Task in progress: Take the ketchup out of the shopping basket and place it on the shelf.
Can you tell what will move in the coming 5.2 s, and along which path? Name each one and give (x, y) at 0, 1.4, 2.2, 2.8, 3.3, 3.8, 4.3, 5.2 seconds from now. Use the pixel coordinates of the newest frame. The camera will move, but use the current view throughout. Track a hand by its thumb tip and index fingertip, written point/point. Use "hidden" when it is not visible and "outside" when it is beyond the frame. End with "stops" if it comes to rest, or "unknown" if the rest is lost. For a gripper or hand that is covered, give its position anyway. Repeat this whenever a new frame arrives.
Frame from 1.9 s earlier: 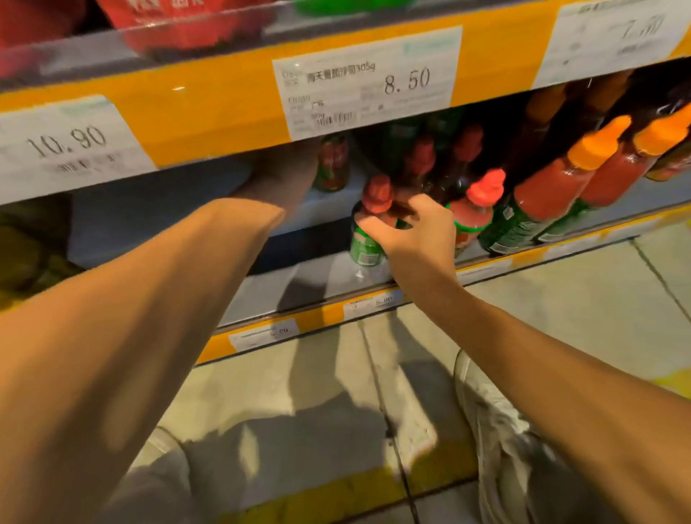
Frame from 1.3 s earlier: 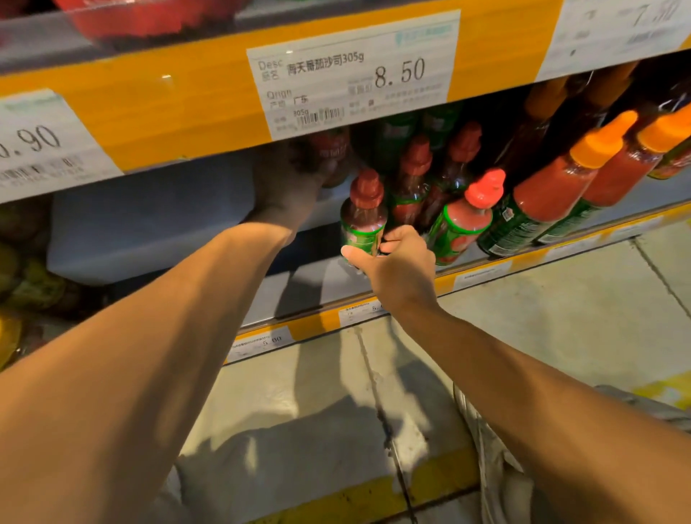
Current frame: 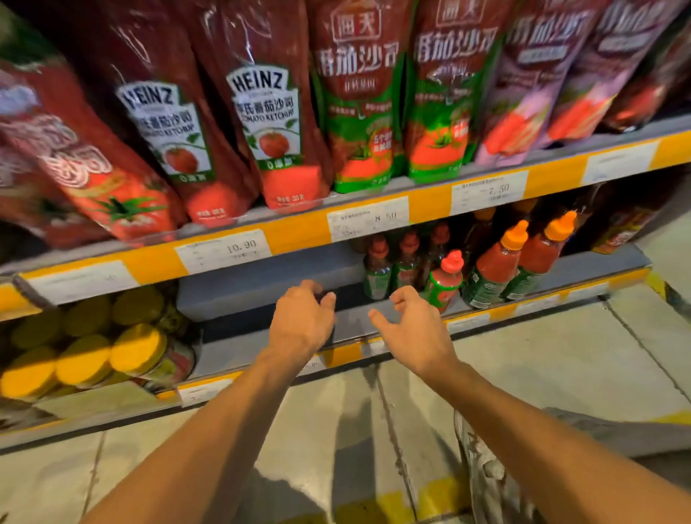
red-capped ketchup bottle: hidden hidden outside outside outside hidden outside (399, 292)
orange-capped ketchup bottle: hidden hidden outside outside outside hidden (170, 244) (493, 300)

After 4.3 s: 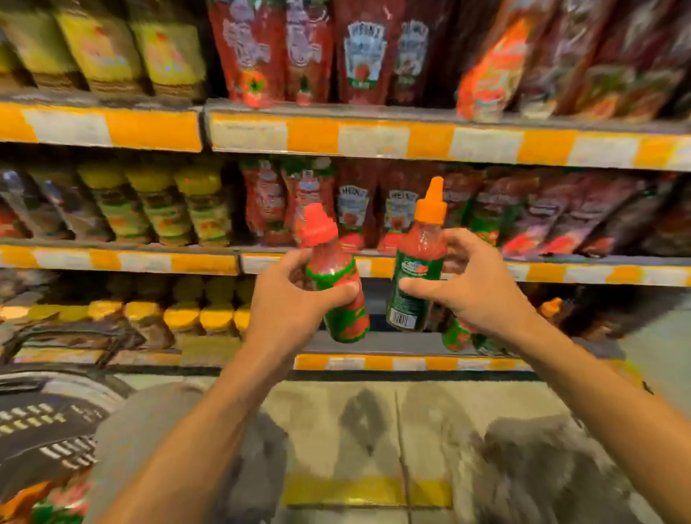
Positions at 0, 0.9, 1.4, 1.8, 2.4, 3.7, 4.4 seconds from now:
red-capped ketchup bottle: (336, 279) (434, 326) (445, 326) stops
orange-capped ketchup bottle: (417, 261) (498, 340) (502, 331) (485, 321) (408, 320) (393, 280) (396, 285)
left hand: (356, 293)/(332, 259) (446, 338)/(433, 320) (454, 340)/(439, 324) (441, 334)/(442, 313) (413, 354)/(406, 326) (398, 294)/(383, 273) (382, 304)/(374, 295)
right hand: (400, 285)/(420, 245) (482, 352)/(504, 336) (484, 343)/(508, 325) (467, 333)/(491, 314) (406, 336)/(417, 315) (401, 344)/(405, 327) (404, 343)/(409, 330)

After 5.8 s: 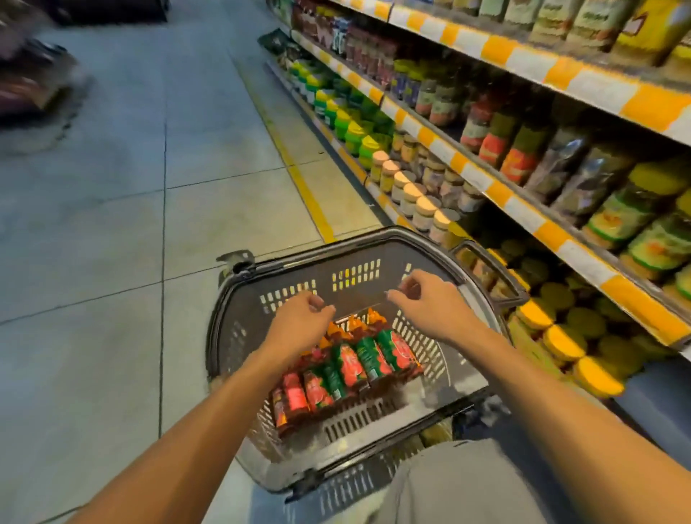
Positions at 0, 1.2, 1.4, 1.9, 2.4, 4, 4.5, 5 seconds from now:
orange-capped ketchup bottle: (348, 360) (342, 351) (343, 332) (410, 251) outside hidden outside outside
orange-capped ketchup bottle: (393, 346) (386, 334) (387, 319) (503, 266) outside outside outside outside
left hand: (333, 302)/(324, 304) (355, 358)/(334, 352) (353, 342)/(335, 331) (423, 264)/(397, 241) outside unknown
right hand: (388, 289)/(400, 293) (378, 343)/(393, 340) (375, 324)/(395, 321) (482, 270)/(509, 265) outside outside outside outside

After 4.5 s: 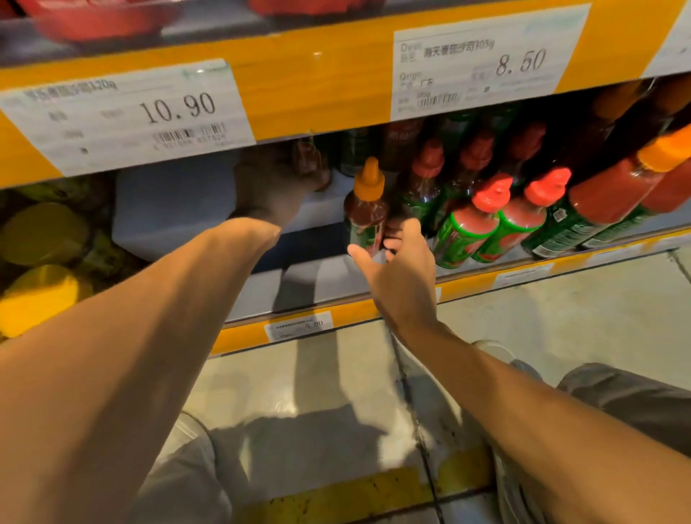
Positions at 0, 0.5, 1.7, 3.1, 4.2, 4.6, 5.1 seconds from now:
right hand: (351, 248)/(385, 245) (359, 232)/(384, 248) unknown

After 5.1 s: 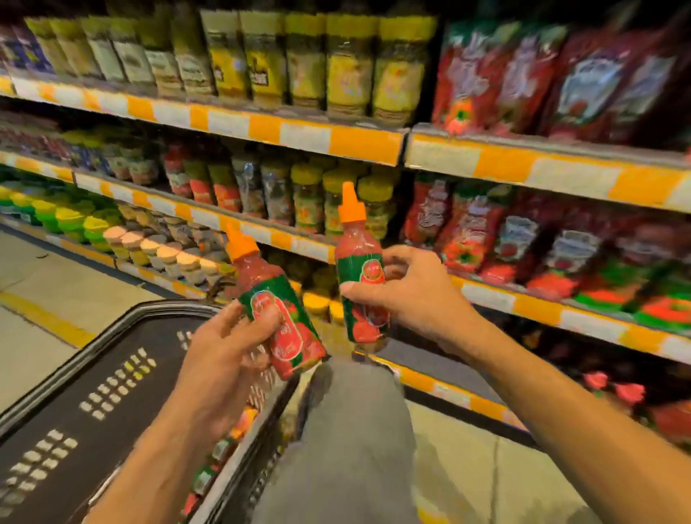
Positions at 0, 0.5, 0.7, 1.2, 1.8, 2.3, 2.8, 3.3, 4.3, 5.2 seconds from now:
orange-capped ketchup bottle: (274, 308) (487, 354) (495, 372) (490, 348) (496, 345) (498, 344) (506, 339) stops
orange-capped ketchup bottle: (361, 272) (554, 383) (560, 402) (534, 377) (526, 375) (526, 376) (533, 369) stops
orange-capped ketchup bottle: hidden hidden hidden hidden hidden hidden hidden hidden (150, 493) (167, 496)
orange-capped ketchup bottle: hidden hidden hidden hidden hidden hidden hidden hidden (175, 440) (206, 436)
left hand: (276, 320)/(281, 299) (501, 368)/(482, 342) (507, 389)/(486, 363) (498, 362)/(483, 342) (499, 365)/(485, 342) (499, 361)/(484, 348) (478, 358)/(460, 343) (412, 285)/(387, 275) (149, 482)/(124, 493) (184, 477)/(146, 499)
right hand: (339, 291)/(359, 270) (527, 390)/(561, 385) (534, 408)/(566, 404) (515, 383)/(539, 376) (508, 383)/(531, 377) (506, 384)/(529, 377) (533, 383)/(560, 381) (456, 312)/(469, 308) (182, 422)/(202, 400) (202, 455)/(222, 437)

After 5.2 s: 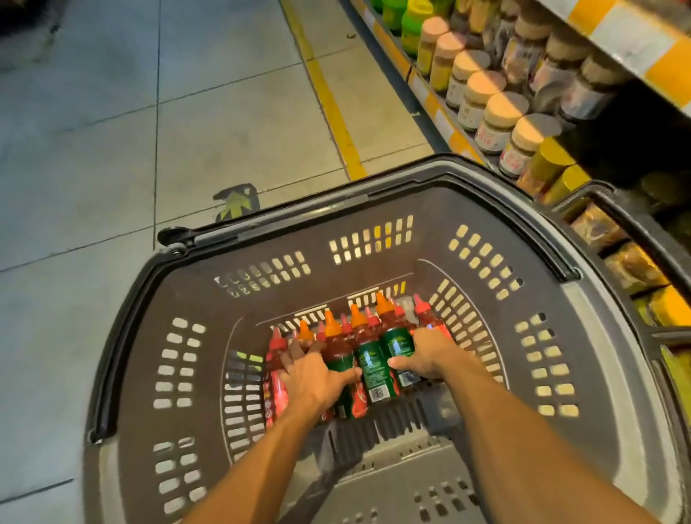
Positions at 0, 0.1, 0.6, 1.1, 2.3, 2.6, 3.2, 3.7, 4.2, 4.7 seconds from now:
orange-capped ketchup bottle: (341, 365) (341, 363) (348, 332) outside outside outside outside outside outside outside
orange-capped ketchup bottle: (397, 340) (396, 340) (421, 307) hidden outside outside outside outside outside outside
left hand: (363, 367)/(326, 347) (363, 368)/(327, 341) (371, 344)/(340, 300) unknown
right hand: (387, 361)/(411, 354) (389, 360)/(410, 354) (407, 329)/(437, 318) unknown

